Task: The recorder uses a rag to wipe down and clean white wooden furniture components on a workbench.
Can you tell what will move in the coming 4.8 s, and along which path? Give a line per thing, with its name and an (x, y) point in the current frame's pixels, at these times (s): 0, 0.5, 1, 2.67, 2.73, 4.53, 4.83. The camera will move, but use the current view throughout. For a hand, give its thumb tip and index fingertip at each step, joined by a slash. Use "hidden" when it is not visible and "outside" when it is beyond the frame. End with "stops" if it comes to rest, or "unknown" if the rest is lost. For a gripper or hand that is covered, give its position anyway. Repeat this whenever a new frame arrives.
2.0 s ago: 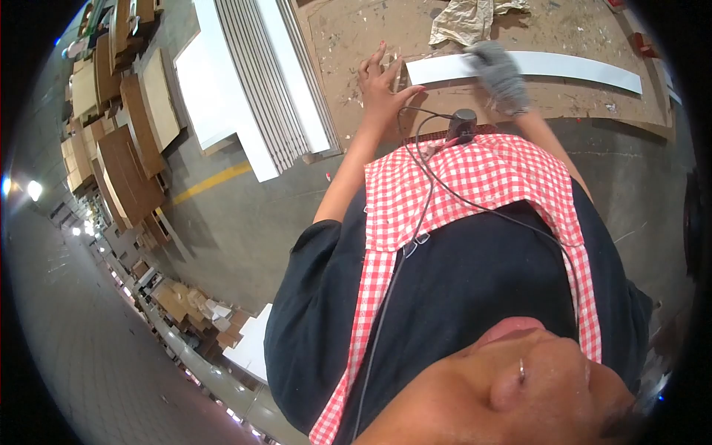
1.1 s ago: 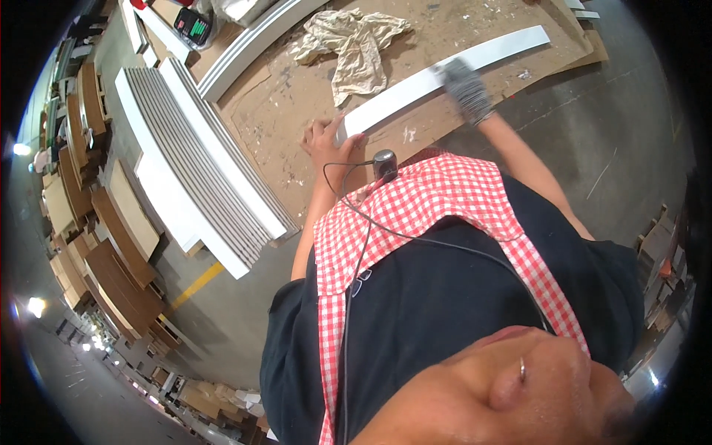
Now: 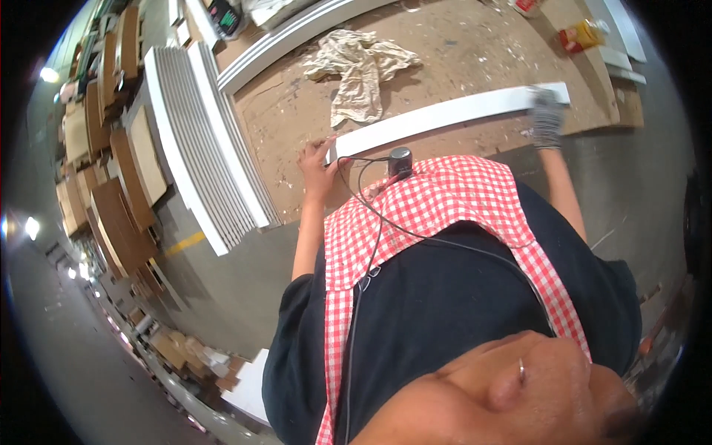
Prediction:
long white wooden slat: (454, 111) (465, 119) (452, 124) (431, 103) (411, 107) (235, 126) (217, 143)
small gray scrubbing wad: (536, 93) (510, 30) outside (325, 20) stops
left hand: (346, 160)/(335, 139) (346, 150)/(336, 130) (346, 155)/(333, 133) (346, 191)/(330, 166) (343, 197)/(325, 174) (243, 173)/(234, 168) (245, 185)/(240, 182)
right hand: (535, 98)/(536, 94) outside outside (377, 130)/(372, 126) (363, 138)/(359, 131) unknown

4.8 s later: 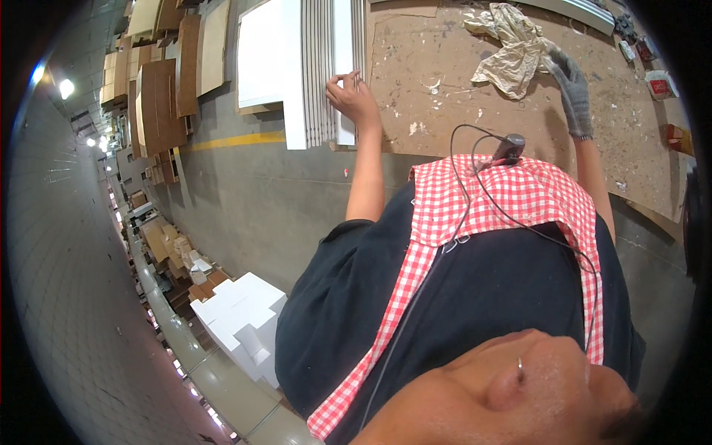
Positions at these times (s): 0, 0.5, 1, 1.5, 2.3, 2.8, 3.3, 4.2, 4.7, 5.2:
long white wooden slat: hidden hidden hidden hidden (480, 3) (529, 3) (582, 94) (581, 93) (529, 81) (578, 103)
crumpled cream rag: (514, 47) (541, 46) (505, 85) (504, 95) (551, 116) (577, 117) (603, 132) (650, 128) (616, 106) (491, 63)
left hand: (360, 82)/(357, 76) (450, 104)/(454, 91) (487, 87)/(487, 66) (492, 99)/(501, 92) (412, 25)/(402, 10) (445, 7)/outside (523, 79)/(507, 71) (517, 93)/(517, 71) (426, 96)/(423, 89) (468, 94)/(469, 86)
right hand: (550, 63)/(550, 50) (561, 60)/(564, 45) (530, 90)/(520, 68) (506, 96)/(508, 70) (553, 109)/(552, 95) (571, 107)/(580, 96) (595, 129)/(603, 114) (652, 124)/(657, 118) (624, 98)/(631, 91) (489, 79)/(493, 59)

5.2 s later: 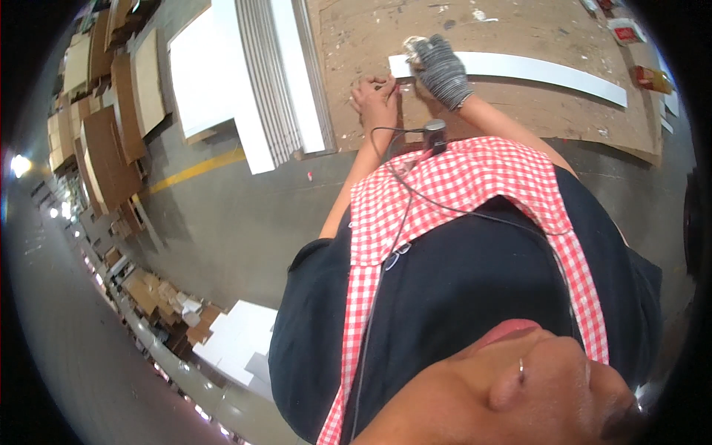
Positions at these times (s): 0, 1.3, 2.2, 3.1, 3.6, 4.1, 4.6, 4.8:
long white wooden slat: (521, 67) (491, 98) (466, 83) (495, 104) (496, 108) (499, 112) stops
crumpled cream rag: (415, 51) (420, 114) stops
small metal scraper blade: hidden hidden (389, 48) (397, 53) (389, 56) (387, 60) (389, 57) (394, 61)
left hand: (397, 92)/(395, 83) (373, 88)/(354, 75) (394, 84)/(353, 70) (417, 88)/(384, 65) (418, 90)/(384, 67) (415, 94)/(384, 72) unknown

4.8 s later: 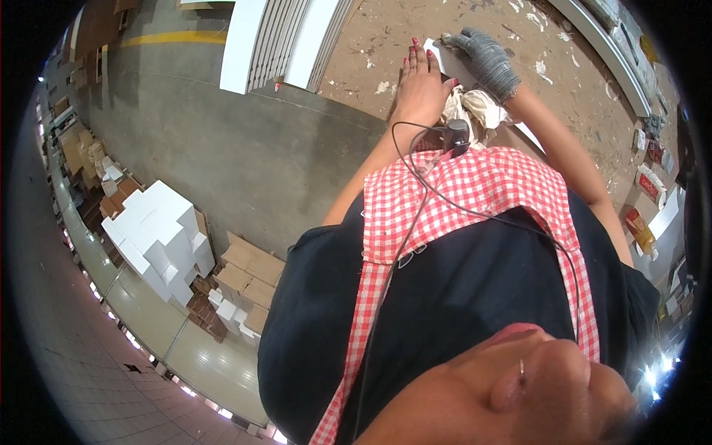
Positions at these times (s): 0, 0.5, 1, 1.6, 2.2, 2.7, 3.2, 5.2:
long white wooden slat: (520, 125) (511, 126) (520, 119) (523, 92) stops
small metal scraper blade: (438, 42) (427, 47) (500, 16) (557, 47) (554, 42) (552, 43) (555, 40) hidden
left hand: (452, 81)/(428, 53) (445, 86)/(420, 58) (422, 80)/(394, 59) unknown
right hand: (455, 48)/(445, 35) (442, 55)/(435, 45) (506, 28)/(499, 14) (559, 55)/(564, 47) (554, 49)/(561, 40) (554, 52)/(561, 44) (555, 46)/(561, 39) unknown

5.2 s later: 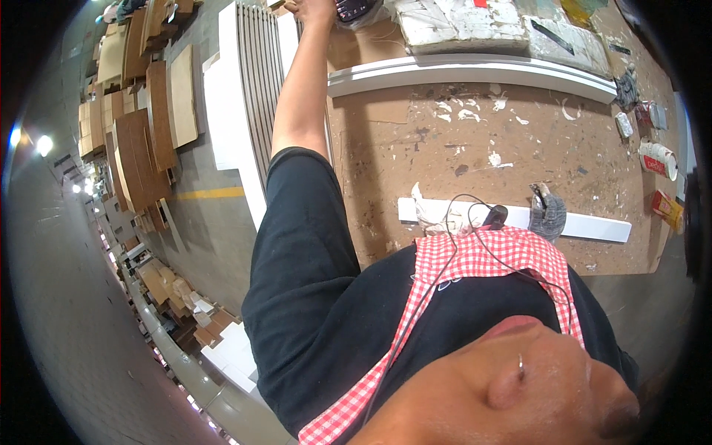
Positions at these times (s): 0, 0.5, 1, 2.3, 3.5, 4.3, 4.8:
left hand: (323, 1)/outside (322, 8)/outside (330, 15)/(322, 10) (334, 5)/outside (329, 12)/outside (364, 27)/(357, 18) (352, 21)/(342, 11)

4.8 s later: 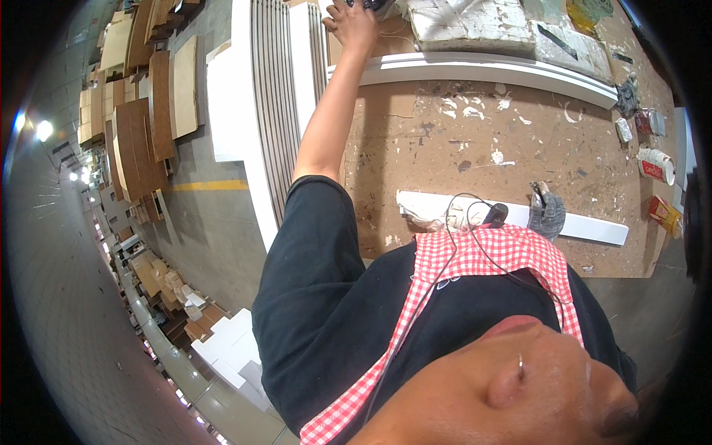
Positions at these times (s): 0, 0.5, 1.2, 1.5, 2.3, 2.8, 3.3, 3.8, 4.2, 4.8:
left hand: (364, 12)/(355, 2) (355, 15)/(344, 5) (371, 18)/(362, 6) (376, 16)/(365, 2) (374, 21)/(361, 13) (364, 22)/(352, 11) (360, 10)/(348, 1) (358, 16)/(342, 11) (365, 11)/(353, 3) (371, 2)/outside

